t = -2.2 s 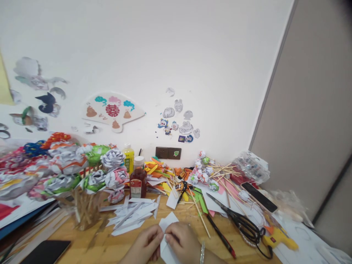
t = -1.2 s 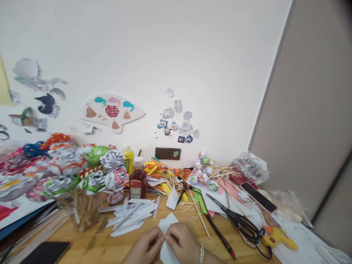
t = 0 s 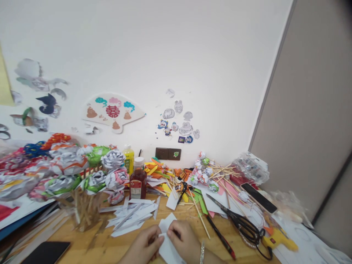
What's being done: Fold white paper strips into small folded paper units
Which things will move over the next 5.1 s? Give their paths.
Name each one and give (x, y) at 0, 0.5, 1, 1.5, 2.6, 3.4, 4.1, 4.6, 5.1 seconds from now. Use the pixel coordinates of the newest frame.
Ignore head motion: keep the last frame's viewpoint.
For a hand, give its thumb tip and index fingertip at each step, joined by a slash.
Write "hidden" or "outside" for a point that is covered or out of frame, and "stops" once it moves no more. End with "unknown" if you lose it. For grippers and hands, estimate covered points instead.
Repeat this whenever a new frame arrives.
small folded white paper: (164, 241) (164, 241) (165, 223) (165, 227) (165, 232) stops
left hand: (166, 235)/(161, 244) (167, 236)/(162, 247) (158, 220)/(154, 230) (160, 222)/(159, 235) (161, 227)/(162, 224) (162, 224)/(158, 234) stops
right hand: (169, 231)/(169, 239) (168, 231)/(169, 238) (176, 214)/(173, 220) (174, 217)/(173, 219) (172, 221)/(171, 224) stops

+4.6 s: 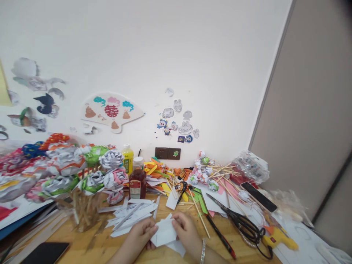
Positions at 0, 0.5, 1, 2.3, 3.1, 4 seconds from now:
left hand: (161, 225)/(157, 235) (160, 224)/(157, 235) (160, 223)/(155, 234) (157, 219)/(159, 227) (158, 222)/(162, 220) (159, 223)/(159, 225)

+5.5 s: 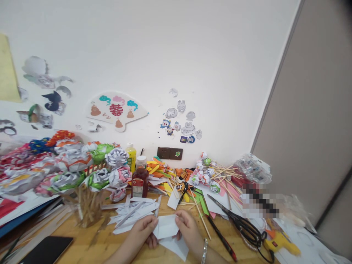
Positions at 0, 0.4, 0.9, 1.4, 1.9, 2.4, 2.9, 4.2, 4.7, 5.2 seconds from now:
small folded white paper: (166, 227) (164, 229) (166, 227) (165, 227) (165, 226) (165, 226) (164, 230) (164, 234) stops
left hand: (160, 219)/(158, 230) (160, 218)/(157, 230) (161, 219)/(159, 228) (161, 220)/(162, 219) (159, 219)/(162, 219) (159, 220)/(161, 220) (159, 218)/(160, 225) (165, 225)/(161, 231) stops
right hand: (175, 217)/(174, 219) (174, 219)/(172, 221) (175, 217)/(173, 218) (175, 217)/(173, 217) (175, 217)/(174, 218) (175, 217)/(174, 217) (174, 220)/(173, 221) (172, 223)/(169, 225) stops

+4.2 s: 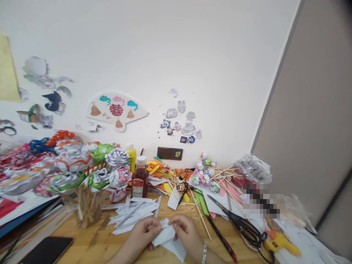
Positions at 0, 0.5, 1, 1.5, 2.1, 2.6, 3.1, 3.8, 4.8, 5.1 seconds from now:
small folded white paper: (164, 234) (164, 234) (164, 234) (164, 234) (165, 233) (166, 234) (166, 233) (165, 233) (165, 235) (162, 245)
left hand: (165, 225)/(161, 231) (164, 226)/(160, 230) (164, 225)/(159, 232) (164, 225)/(159, 233) (164, 224)/(162, 231) (165, 229)/(161, 232) (165, 229)/(161, 232) (163, 224)/(161, 231) (165, 229)/(164, 233) (165, 235)/(163, 242)
right hand: (172, 223)/(169, 225) (172, 223)/(169, 225) (172, 222)/(170, 224) (172, 222)/(170, 224) (174, 221)/(171, 223) (171, 223)/(171, 221) (173, 219)/(172, 223) (173, 222)/(172, 222) (173, 224)/(172, 222) (172, 232)/(166, 230)

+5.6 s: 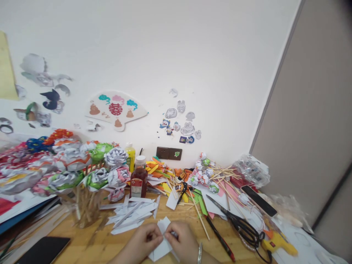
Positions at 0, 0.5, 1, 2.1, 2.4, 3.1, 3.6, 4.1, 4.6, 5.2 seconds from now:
small folded white paper: (161, 248) (164, 238) (164, 236) (165, 228) (166, 225) (163, 220) stops
left hand: (165, 236)/(160, 244) (164, 231)/(160, 239) (163, 230)/(159, 238) (161, 223)/(158, 233) (163, 229)/(163, 228) (156, 219)/(156, 216) (159, 224)/(157, 221) (158, 224)/(157, 226) (159, 222)/(155, 230) (160, 221)/(152, 228)
right hand: (166, 235)/(165, 238) (171, 226)/(169, 230) (174, 226)/(169, 225) (174, 217)/(173, 216) (175, 215)/(175, 213) (171, 224)/(173, 220) (171, 221)/(174, 219) (173, 220)/(175, 219) (172, 218)/(176, 220) (172, 219)/(177, 222)

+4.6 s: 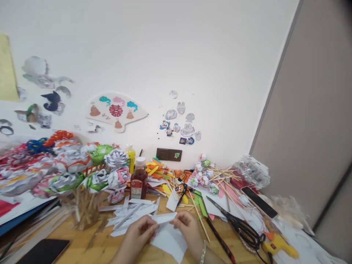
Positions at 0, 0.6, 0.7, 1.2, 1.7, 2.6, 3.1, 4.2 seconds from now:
left hand: (159, 223)/(155, 232) (160, 223)/(152, 230) (160, 223)/(152, 230) (160, 224)/(153, 221) (163, 227)/(157, 232) (163, 226)/(160, 233) (161, 223)/(159, 227) (157, 218)/(154, 228)
right hand: (173, 220)/(176, 222) (172, 221)/(177, 224) (172, 221)/(177, 225) (173, 222)/(177, 223) (171, 224)/(177, 213) (172, 222)/(175, 217) (175, 217)/(175, 218) (173, 225)/(173, 222)

